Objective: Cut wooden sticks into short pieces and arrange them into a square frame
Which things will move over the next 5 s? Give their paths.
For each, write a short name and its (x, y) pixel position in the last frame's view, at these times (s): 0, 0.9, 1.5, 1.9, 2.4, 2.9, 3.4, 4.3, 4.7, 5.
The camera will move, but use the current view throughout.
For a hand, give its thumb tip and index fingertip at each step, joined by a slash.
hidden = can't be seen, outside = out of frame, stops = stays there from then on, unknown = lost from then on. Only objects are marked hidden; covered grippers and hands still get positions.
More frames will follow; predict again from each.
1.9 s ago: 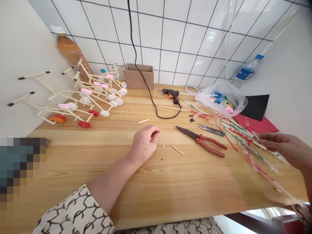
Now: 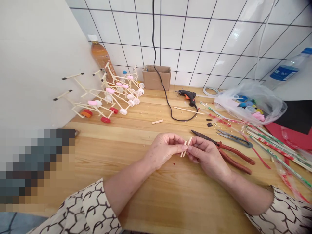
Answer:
short wooden stick: (183, 149) (184, 150) (179, 145) (166, 138) (166, 142) hidden hidden hidden hidden hidden
short wooden stick: (187, 147) (187, 148) (192, 144) (194, 142) (192, 144) (191, 145) (191, 143) (189, 144) (187, 146) (185, 147)
short wooden stick: (195, 159) (195, 159) (195, 159) (195, 159) (195, 159) (195, 159) (195, 159) (195, 159) (190, 153) (191, 152)
left hand: (193, 149)/(186, 146) (194, 149)/(185, 148) (184, 143)/(181, 143) (164, 138)/(166, 140) (164, 138)/(166, 142) (186, 147)/(181, 151) (193, 152)/(190, 151) (195, 151)/(189, 154) (191, 149)/(187, 150) (190, 149)/(187, 150)
right hand: (186, 147)/(188, 150) (186, 148)/(188, 151) (191, 142)/(193, 145) (192, 141)/(195, 143) (191, 142)/(194, 146) (190, 143)/(191, 147) (190, 143)/(192, 146) (190, 145)/(191, 148) (192, 152)/(193, 156) (193, 153)/(195, 158)

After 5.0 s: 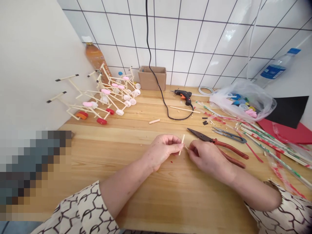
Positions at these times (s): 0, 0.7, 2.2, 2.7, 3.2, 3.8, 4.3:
right hand: (190, 150)/(191, 156) (183, 145)/(184, 150) stops

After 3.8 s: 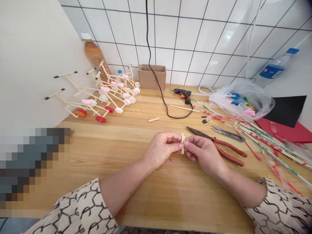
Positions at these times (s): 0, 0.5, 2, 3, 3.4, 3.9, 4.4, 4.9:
short wooden stick: (182, 143) (182, 143) (182, 145) (182, 144) (181, 144) (181, 144) (173, 135) (164, 126)
left hand: (188, 146)/(186, 143) (186, 146)/(187, 143) (189, 142)/(186, 144) (186, 142)/(184, 144) (187, 142)/(185, 144) (186, 141)/(184, 143) (178, 131)/(177, 134) (170, 122)/(169, 124)
right hand: (183, 141)/(185, 147) (183, 141)/(183, 146) (181, 144)/(182, 149) (182, 144)/(183, 149) (181, 144)/(184, 150) (180, 143)/(182, 148) (184, 145)/(185, 153) (187, 151)/(187, 156)

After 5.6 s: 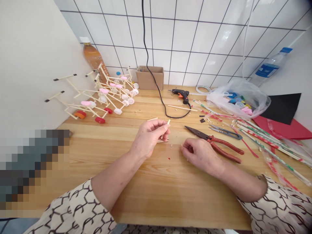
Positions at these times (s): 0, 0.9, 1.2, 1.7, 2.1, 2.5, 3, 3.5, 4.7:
red-handled long-nose pliers: (211, 140) (211, 140) (211, 140) (211, 140) (211, 139) (210, 138) (203, 132) (200, 140) (196, 145)
short wooden stick: (166, 127) (165, 125) (167, 128) (169, 129) (171, 131) (173, 132) (176, 129) (184, 132) (183, 138)
left hand: (171, 127)/(170, 129) (170, 125)/(167, 128) (172, 127)/(170, 132) (174, 129)/(171, 134) (176, 130)/(172, 136) (177, 131)/(174, 137) (180, 127)/(177, 134) (185, 132)/(185, 137) (184, 137)/(183, 141)
right hand: (185, 148)/(186, 153) (189, 144)/(191, 150) (188, 144)/(191, 149) (198, 139)/(200, 141) (216, 148)/(217, 149) (215, 146)/(220, 152) (214, 145)/(208, 148) (208, 156)/(204, 159) (202, 162)/(205, 167)

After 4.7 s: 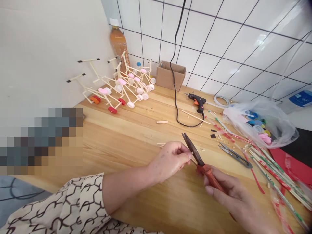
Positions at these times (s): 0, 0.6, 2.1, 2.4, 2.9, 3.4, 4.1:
red-handled long-nose pliers: (204, 169) (204, 169) (210, 172) (209, 173) (209, 174) (219, 157) (220, 157)
short wooden stick: (191, 154) (191, 154) (196, 156) (196, 157) (195, 158) (195, 154) (194, 157)
left hand: (192, 154)/(190, 158) (192, 155)/(191, 160) (197, 156)/(197, 161) (195, 157)/(194, 162) (194, 158)/(193, 162) (198, 155)/(194, 157) (198, 160)/(193, 161)
right hand: (206, 186)/(206, 190) (204, 188)/(203, 192) (216, 195)/(207, 184) (217, 199)/(206, 186) (218, 201)/(214, 190) (214, 165)/(220, 164) (191, 163)/(189, 166)

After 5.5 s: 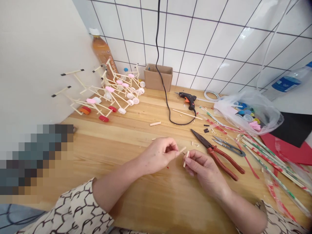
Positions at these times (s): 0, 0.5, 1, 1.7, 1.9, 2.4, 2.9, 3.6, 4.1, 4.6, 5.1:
short wooden stick: (186, 159) (186, 158) (187, 157) (187, 158) (187, 158) (187, 159) (186, 159) (186, 159) (186, 159) (185, 159) (171, 154)
short wooden stick: (181, 151) (184, 154) (186, 155) (186, 156) (186, 156) (186, 156) (185, 156) (185, 156) (185, 156) (158, 142) (148, 152)
left hand: (178, 152)/(176, 154) (186, 158)/(183, 156) (186, 160)/(183, 159) (189, 161)/(188, 157) (189, 161)/(189, 157) (188, 162)/(189, 157) (188, 163)/(189, 158) (188, 163)/(189, 158) (186, 162)/(187, 160) (158, 146)/(157, 149) (148, 147)/(145, 155)
right hand: (186, 158)/(186, 163) (186, 158)/(186, 161) (186, 158)/(188, 162) (186, 159)/(188, 162) (186, 159)/(188, 162) (186, 159)/(188, 162) (185, 159)/(188, 162) (185, 159)/(187, 162) (184, 159)/(186, 162) (183, 159)/(185, 163) (175, 156)/(172, 159)

